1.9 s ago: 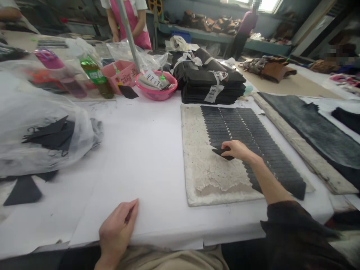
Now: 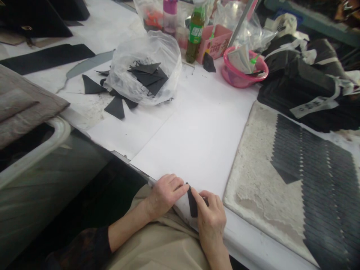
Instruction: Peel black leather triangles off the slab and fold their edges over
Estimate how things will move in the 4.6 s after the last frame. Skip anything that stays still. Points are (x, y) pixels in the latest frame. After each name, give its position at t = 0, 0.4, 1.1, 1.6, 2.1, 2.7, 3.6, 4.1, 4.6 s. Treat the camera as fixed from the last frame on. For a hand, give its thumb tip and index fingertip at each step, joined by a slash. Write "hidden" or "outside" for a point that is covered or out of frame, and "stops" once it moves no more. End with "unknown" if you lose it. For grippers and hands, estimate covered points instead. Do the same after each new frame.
black leather triangle: (192, 202) (191, 202) (192, 201) (186, 193) (187, 194) (190, 197) (192, 199) (196, 201) (197, 202)
left hand: (184, 188)/(188, 186) (184, 188)/(188, 187) (183, 188)/(188, 186) (179, 180)/(183, 178) (180, 184)/(185, 181) (182, 187)/(188, 183) (182, 192)/(192, 186) (186, 197)/(195, 189) (191, 199)/(198, 193)
right hand: (200, 199)/(193, 188) (199, 199)/(193, 189) (199, 199)/(193, 189) (193, 189)/(187, 181) (196, 193)/(189, 184) (199, 197)/(194, 189) (204, 204)/(197, 195) (207, 209)/(201, 201) (209, 212)/(202, 202)

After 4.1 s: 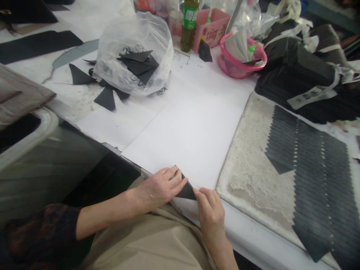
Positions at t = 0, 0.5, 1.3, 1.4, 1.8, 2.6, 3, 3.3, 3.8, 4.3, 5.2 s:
black leather triangle: (186, 190) (187, 190) (188, 188) (188, 188) (184, 183) (183, 180) (183, 180) (182, 179) (182, 179) (182, 178) (190, 190)
left hand: (178, 187)/(187, 179) (183, 188)/(190, 183) (186, 194)/(195, 190) (187, 195)/(196, 190) (191, 199)/(199, 194) (190, 201)/(200, 196) (191, 202)/(200, 196) (191, 201)/(200, 196) (191, 201)/(201, 196) (190, 203)/(201, 196) (194, 196)/(199, 194)
right hand: (199, 197)/(193, 190) (200, 200)/(194, 191) (204, 204)/(199, 198) (204, 204)/(199, 198) (205, 204)/(201, 199) (206, 206)/(201, 202) (206, 206)/(202, 202) (206, 206)/(203, 202) (206, 207)/(201, 202) (210, 211)/(203, 201) (204, 205)/(204, 204)

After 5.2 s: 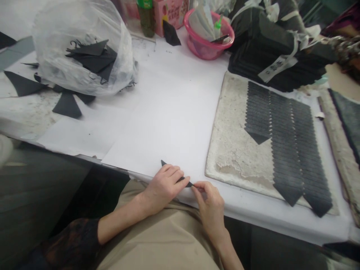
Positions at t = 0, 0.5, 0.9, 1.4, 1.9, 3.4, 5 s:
black leather triangle: (181, 178) (182, 197) (182, 202) (186, 200) (188, 195) (173, 180) hidden
left hand: (185, 183)/(189, 180) (190, 188)/(191, 192) (191, 193)/(187, 198) (193, 191)/(187, 198) (182, 189)/(175, 196) (164, 169)/(173, 162) (165, 155)/(171, 150)
right hand: (195, 188)/(195, 188) (197, 192)/(196, 188) (200, 191)/(197, 195) (197, 188)/(194, 194) (204, 184)/(201, 192) (194, 201)/(185, 192) (266, 137)/(265, 134)

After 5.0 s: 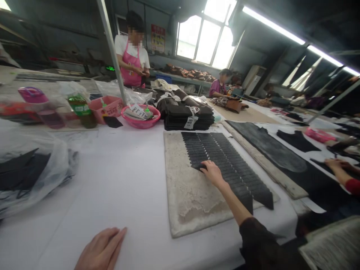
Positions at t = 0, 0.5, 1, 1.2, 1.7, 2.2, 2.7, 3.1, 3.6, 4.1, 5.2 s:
black leather triangle: (199, 167) (200, 168) (181, 211) (148, 269) (143, 266) outside outside outside outside outside (131, 269)
left hand: (118, 244)/(125, 231) (119, 240)/(125, 229) (119, 240)/(125, 232) (117, 252)/(123, 247) (133, 259)/(134, 261) (132, 257)/(137, 244) (131, 260)/(135, 255) (131, 259)/(135, 256) (131, 260)/(136, 251) (130, 261)/(136, 251) (123, 264)/(130, 250)
right hand: (203, 169)/(202, 166) (198, 161)/(201, 164) (183, 206)/(183, 199) (153, 262)/(153, 252) (150, 258)/(149, 251) (150, 256)/(144, 248) (150, 256)/(140, 252) (150, 257)/(140, 251) (151, 256)/(140, 251) (150, 255)/(140, 251) (147, 253)/(138, 249)

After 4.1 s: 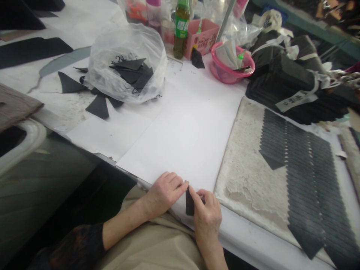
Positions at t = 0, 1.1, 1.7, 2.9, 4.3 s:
black leather triangle: (190, 201) (185, 194) (186, 195) (184, 190) (188, 191)
left hand: (183, 187)/(187, 184) (178, 185)/(184, 180) (179, 185)/(187, 180) (176, 184)/(186, 179) (185, 192)/(192, 187)
right hand: (197, 197)/(190, 187) (195, 193)/(189, 184) (195, 195)/(190, 188) (193, 192)/(188, 185) (200, 203)/(196, 196)

